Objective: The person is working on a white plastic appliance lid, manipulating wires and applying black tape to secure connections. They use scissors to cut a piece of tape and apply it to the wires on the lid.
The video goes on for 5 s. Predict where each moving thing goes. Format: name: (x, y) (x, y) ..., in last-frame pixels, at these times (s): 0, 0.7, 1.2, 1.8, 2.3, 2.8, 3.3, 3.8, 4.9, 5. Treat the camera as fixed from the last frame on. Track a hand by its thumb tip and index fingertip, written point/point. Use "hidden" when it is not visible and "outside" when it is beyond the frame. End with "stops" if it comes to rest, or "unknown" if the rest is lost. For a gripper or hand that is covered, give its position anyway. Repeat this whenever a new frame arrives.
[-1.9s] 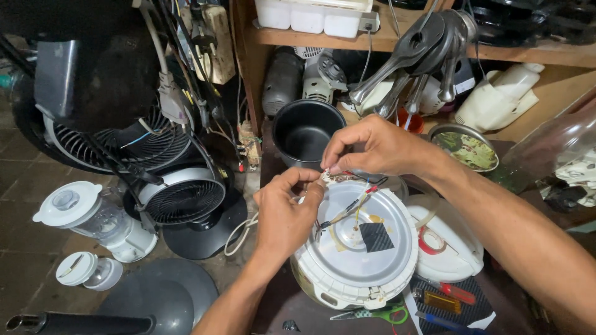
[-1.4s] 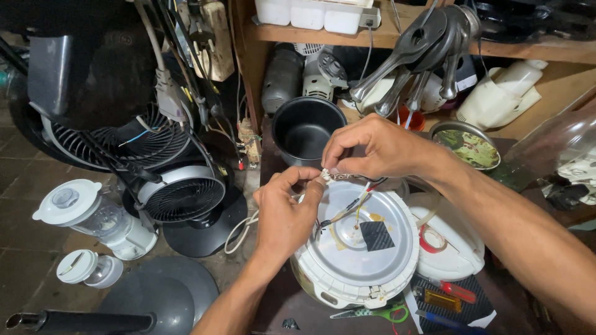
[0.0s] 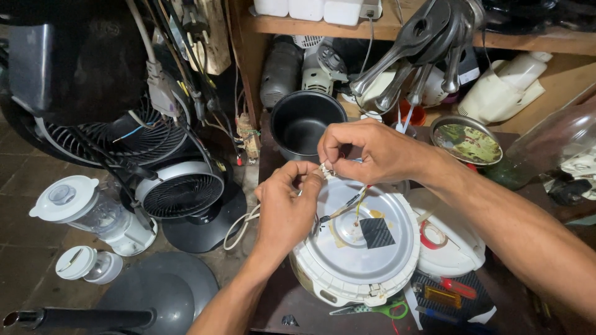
right hand: (332, 163)/(335, 166) (332, 166)/(341, 167) (333, 166)/(339, 171) (332, 168)/(342, 174) (334, 167)/(343, 174) (328, 180)/(326, 180) (327, 174)/(334, 174) stops

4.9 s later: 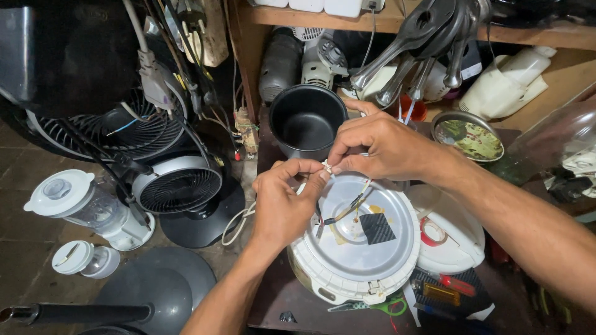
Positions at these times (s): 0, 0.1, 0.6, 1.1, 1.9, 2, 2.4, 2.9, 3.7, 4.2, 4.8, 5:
left hand: (325, 176)/(324, 172) (325, 176)/(324, 173) (326, 178)/(323, 175) (324, 174)/(326, 170) (323, 176)/(305, 175) (322, 176)/(302, 176) (320, 178)/(302, 177) (321, 180)/(298, 178) (328, 175)/(294, 172) (323, 176)/(295, 169) (321, 175)/(287, 175) (322, 175)/(288, 176)
right hand: (332, 167)/(334, 168) (332, 168)/(335, 168) (329, 171)/(329, 171) (330, 171)/(330, 170) (328, 174)/(329, 172) (328, 174)/(328, 173) (329, 174)/(328, 174) (330, 174)/(329, 175) (325, 173)/(329, 177) (328, 173)/(328, 176) (334, 178)/(323, 181) (333, 175)/(326, 174)

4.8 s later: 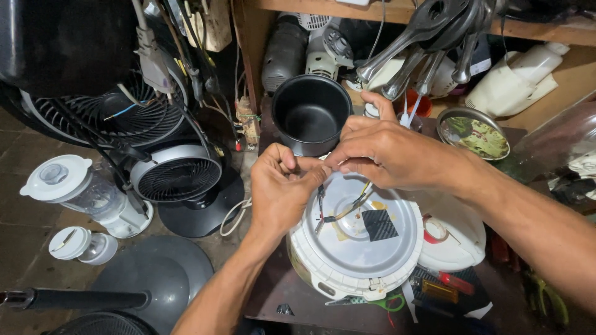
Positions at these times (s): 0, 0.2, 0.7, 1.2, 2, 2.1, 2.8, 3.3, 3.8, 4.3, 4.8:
left hand: (326, 168)/(291, 167) (327, 168)/(292, 168) (326, 169)/(291, 167) (326, 171)/(290, 167) (326, 172)/(332, 175) (326, 172)/(331, 174) (327, 174)/(333, 177) stops
right hand: (339, 172)/(328, 174) (339, 168)/(332, 167) (335, 158)/(340, 163) (333, 150)/(341, 164) (338, 169)/(339, 169) (338, 171)/(338, 171) (342, 171)/(335, 167) (341, 179)/(336, 173) (339, 183)/(337, 178) (345, 175)/(335, 171) (339, 157)/(347, 165)

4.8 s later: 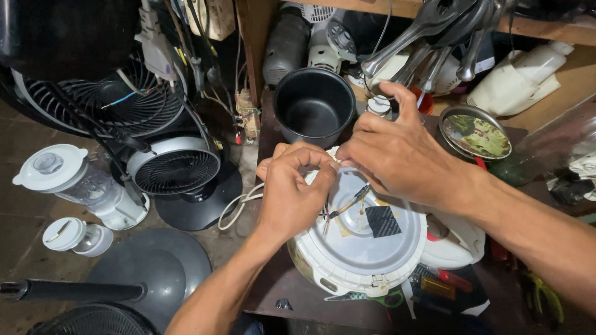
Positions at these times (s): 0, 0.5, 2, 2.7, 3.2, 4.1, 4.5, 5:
left hand: (329, 167)/(334, 176) (330, 166)/(334, 174) (335, 171)/(339, 180) (338, 171)/(338, 175) (346, 170)/(344, 173) stops
right hand: (344, 152)/(351, 160) (341, 158)/(345, 160) (349, 170)/(342, 170) (342, 174)/(336, 174) (354, 170)/(351, 168) (352, 176)/(351, 175) (350, 182)/(349, 172) (348, 175)/(344, 172)

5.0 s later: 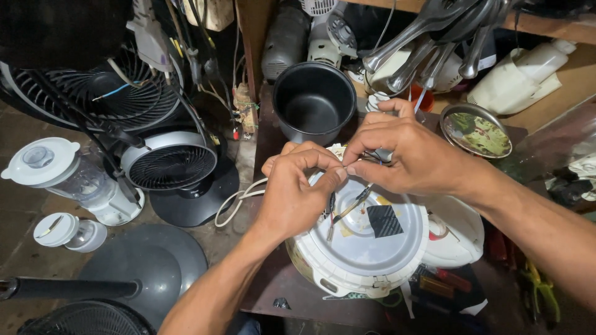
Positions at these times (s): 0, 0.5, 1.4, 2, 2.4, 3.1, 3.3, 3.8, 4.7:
right hand: (350, 174)/(347, 170) (351, 170)/(342, 167) (353, 173)/(353, 173) (352, 162)/(351, 156) (347, 162)/(349, 159) (353, 168)/(357, 168) (367, 168)/(346, 138) (357, 163)/(358, 164) (356, 166)/(352, 167)

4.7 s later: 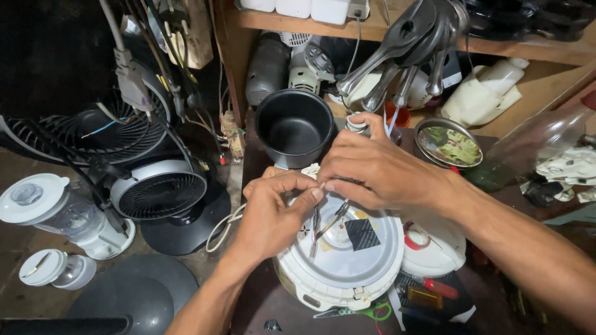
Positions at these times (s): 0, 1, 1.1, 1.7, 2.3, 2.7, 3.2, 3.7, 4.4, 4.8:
thin sleeved wire bundle: (331, 203) (340, 205) (340, 206) (338, 204) (353, 206) (351, 205) (343, 200) (348, 202) stops
black textured tape piece: (362, 234) (362, 234) (362, 234) (372, 242) (386, 227) (395, 214) (390, 220) (385, 220) (379, 218) (380, 218)
left hand: (323, 191)/(323, 196) (322, 243)/(315, 256) (311, 239)/(313, 243) (329, 255)/(318, 256) (333, 249)/(336, 260) (339, 250)/(334, 256) (334, 243)/(302, 204) (341, 243)/(341, 242) (345, 250)/(341, 243) (348, 248)/(354, 235)
right hand: (327, 184)/(324, 184) (381, 236)/(373, 220) (370, 237)/(360, 216) (380, 233)/(376, 232) (402, 228)/(404, 222) (399, 221)/(411, 210) (395, 226)/(409, 215) (391, 226)/(405, 217) (379, 224)/(391, 216) (382, 223)/(394, 215)

